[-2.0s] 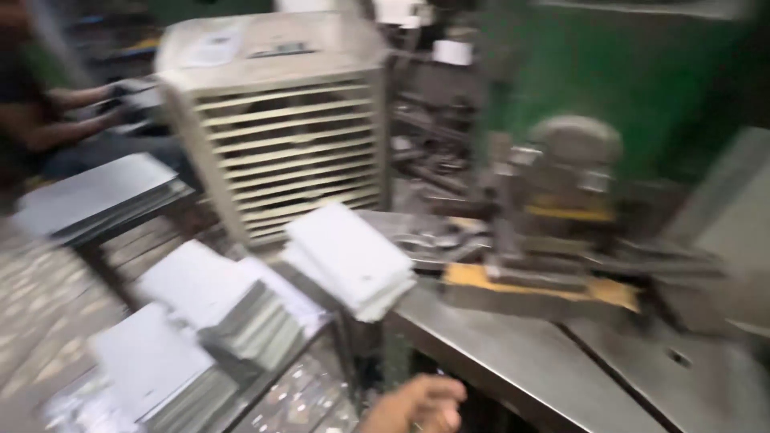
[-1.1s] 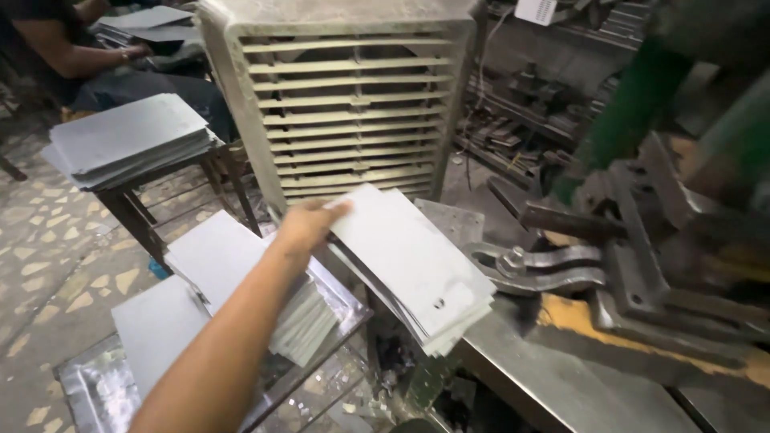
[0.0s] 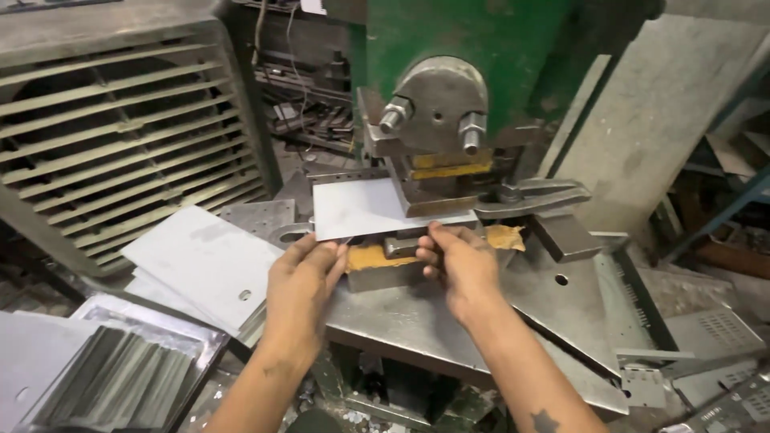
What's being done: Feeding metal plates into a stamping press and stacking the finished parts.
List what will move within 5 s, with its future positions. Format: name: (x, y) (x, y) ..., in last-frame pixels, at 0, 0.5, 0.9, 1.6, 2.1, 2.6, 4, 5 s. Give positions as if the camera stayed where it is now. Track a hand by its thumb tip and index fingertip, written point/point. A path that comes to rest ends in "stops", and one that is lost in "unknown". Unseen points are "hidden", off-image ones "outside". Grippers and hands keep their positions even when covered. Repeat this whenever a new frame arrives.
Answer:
grey metal plate: (387, 207) (294, 187) (268, 185) (217, 183) (301, 245) (265, 254) stops
grey metal plate: (207, 265) (207, 265) (207, 265) (207, 265) (207, 265) (154, 319) (232, 196) (258, 205)
left hand: (330, 248)/(326, 236) (282, 254)/(251, 231) (270, 261)/(236, 237) (198, 236)/(213, 241) (157, 298)/(142, 299) (187, 299)/(124, 303) (213, 249)/(192, 236) (215, 259)/(225, 256)
right hand: (437, 226)/(436, 233) (370, 201)/(373, 216) (353, 196)/(356, 212) (313, 199)/(316, 210) (353, 245)/(352, 250) (274, 306)/(269, 318) (283, 186)/(291, 202) (291, 188)/(297, 198)

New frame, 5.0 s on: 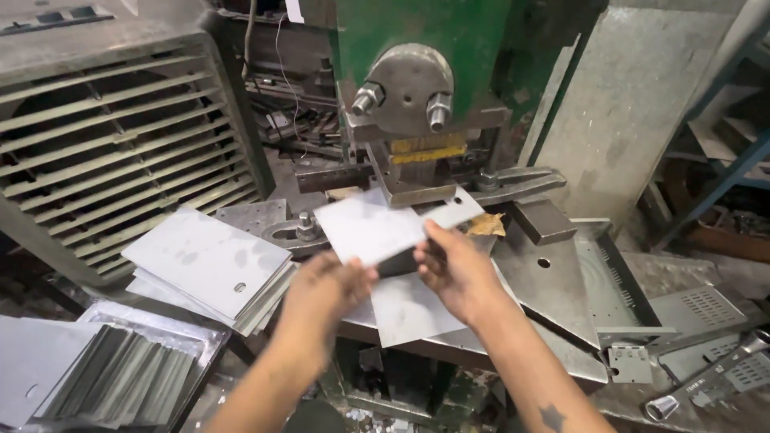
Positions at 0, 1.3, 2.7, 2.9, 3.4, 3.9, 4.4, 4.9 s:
grey metal plate: (395, 224) (437, 310) (437, 310) (437, 310) (437, 310) hidden hidden hidden
grey metal plate: (208, 261) (360, 252) (380, 196) (383, 196) (384, 190) (444, 281) (427, 299) (427, 299)
grey metal plate: hidden (199, 263) (199, 263) (199, 263) (199, 263) (199, 263) (243, 270) (366, 243)
left hand: (348, 258)/(352, 257) (307, 256)/(281, 251) (342, 248)/(311, 223) (335, 255)/(306, 224) (313, 217)/(316, 222) (281, 270)/(282, 266) (304, 267)/(258, 249) (301, 262)/(292, 258)
right hand: (433, 225)/(433, 235) (441, 243)/(432, 250) (412, 220)/(412, 233) (411, 219)/(410, 234) (410, 224)/(406, 232) (459, 297)/(458, 311) (388, 312)/(377, 326) (439, 263)/(435, 264)

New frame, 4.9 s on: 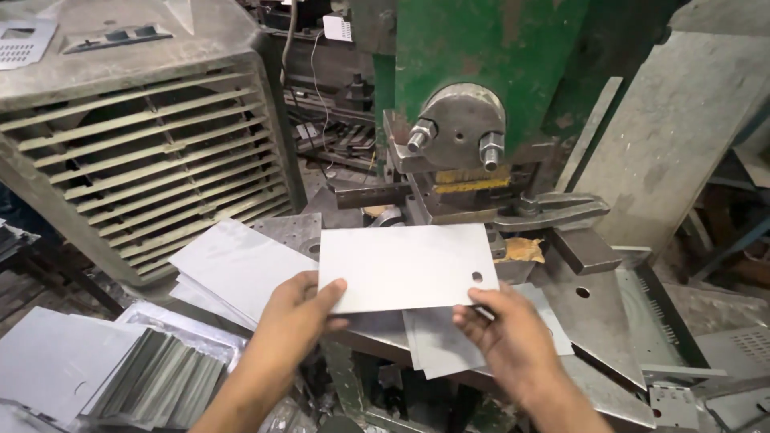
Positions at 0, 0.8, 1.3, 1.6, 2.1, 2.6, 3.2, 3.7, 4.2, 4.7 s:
grey metal plate: (407, 267) (409, 222) (421, 226) (422, 226) (428, 223) (464, 280) (488, 338) stops
grey metal plate: (247, 271) (247, 271) (247, 271) (247, 271) (247, 271) (247, 271) (297, 290) (410, 274) (422, 248) (422, 228)
left hand: (339, 280)/(328, 274) (360, 241)/(342, 238) (381, 267)/(350, 241) (380, 272)/(348, 241) (356, 237)/(356, 239) (355, 294)/(348, 281) (354, 292)/(307, 261) (347, 282)/(326, 268) (354, 252)/(358, 256) (343, 253)/(353, 252)
right hand: (474, 291)/(469, 290) (453, 245)/(454, 251) (458, 243)/(457, 251) (460, 242)/(458, 251) (461, 251)/(458, 253) (488, 300)/(480, 300) (427, 335)/(412, 345) (482, 271)/(471, 271) (495, 246)/(484, 248) (475, 254)/(471, 257)

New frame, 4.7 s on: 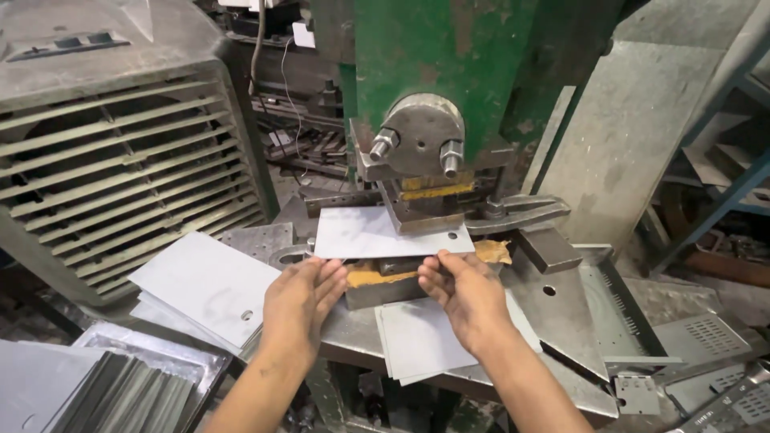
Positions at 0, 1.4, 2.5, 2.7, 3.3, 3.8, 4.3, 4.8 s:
grey metal plate: (391, 233) (391, 232) (419, 270) (460, 315) (452, 333) stops
grey metal plate: (209, 286) (209, 286) (209, 286) (209, 286) (294, 313) (391, 265) (389, 231) (390, 232)
left hand: (314, 261)/(325, 260) (318, 259)/(328, 263) (350, 307)/(353, 310) (284, 284)/(279, 276) (332, 309)/(282, 286) (327, 289)/(314, 279) (337, 269)/(332, 261) (339, 276)/(334, 265)
right hand: (446, 256)/(442, 259) (442, 246)/(439, 257) (446, 281)/(438, 284) (477, 330)/(472, 329) (365, 349)/(352, 350) (452, 263)/(440, 274) (436, 246)/(436, 254) (438, 246)/(441, 255)

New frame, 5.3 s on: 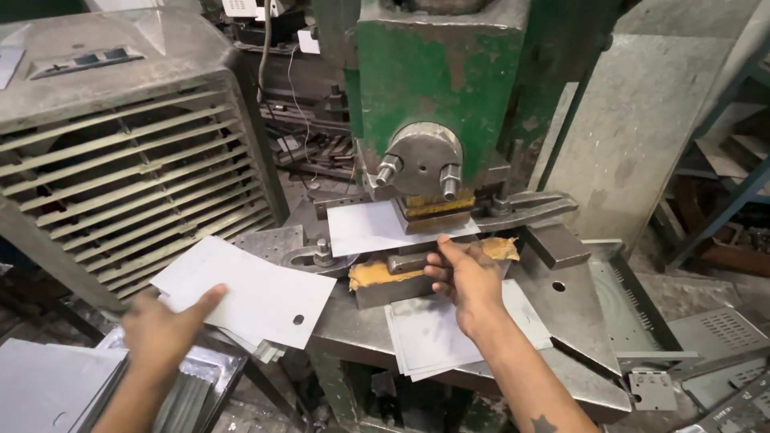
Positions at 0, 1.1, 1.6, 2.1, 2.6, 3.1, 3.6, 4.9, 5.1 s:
grey metal plate: (397, 226) (455, 331) (455, 331) (455, 331) (455, 331) (455, 331) (455, 331) hidden hidden
grey metal plate: (244, 292) (405, 266) (397, 232) (398, 231) (398, 231) (397, 229) (440, 279) (453, 333) (453, 333)
grey metal plate: hidden (228, 292) (228, 292) (228, 292) (228, 292) (221, 295) (214, 311) (397, 231) (397, 233)
left hand: (223, 292)/(167, 296) (325, 277)/(338, 283) (347, 269)/(335, 260) (325, 273)/(309, 261) (220, 288)/(185, 268) (167, 305)/(136, 308) (123, 340)/(127, 347) (354, 279)/(328, 257) (301, 266)/(291, 255)
right hand: (443, 239)/(443, 249) (438, 302)/(429, 304) (424, 248)/(422, 257) (427, 247)/(429, 262) (427, 246)/(426, 260) (426, 244)/(426, 259) (477, 303)/(471, 310) (425, 247)/(423, 259) (423, 248)/(422, 262)

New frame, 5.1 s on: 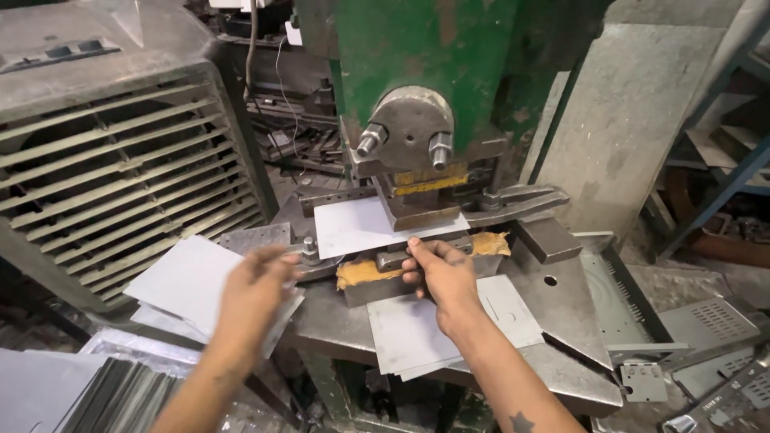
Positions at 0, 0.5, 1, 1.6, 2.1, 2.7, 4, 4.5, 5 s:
grey metal plate: (386, 225) (386, 224) (398, 247) (449, 327) (449, 327) (449, 327) (449, 327) (449, 327) hidden
grey metal plate: (202, 285) (212, 291) (199, 300) (392, 259) (378, 224) (380, 228) (384, 226) (386, 221) (462, 316)
left hand: (288, 261)/(278, 250) (195, 298)/(153, 282) (97, 324)/(105, 322) (303, 288)/(310, 288) (339, 271)/(324, 249) (342, 284)/(304, 252) (319, 251)/(325, 254) (320, 242)/(326, 244) (245, 252)/(225, 239)
right hand: (414, 240)/(413, 254) (413, 241)/(412, 252) (426, 263)/(424, 267) (439, 300)/(430, 299) (414, 240)/(411, 253) (415, 242)/(411, 255) (420, 241)/(418, 253) (423, 236)/(417, 240) (499, 331)/(493, 336)

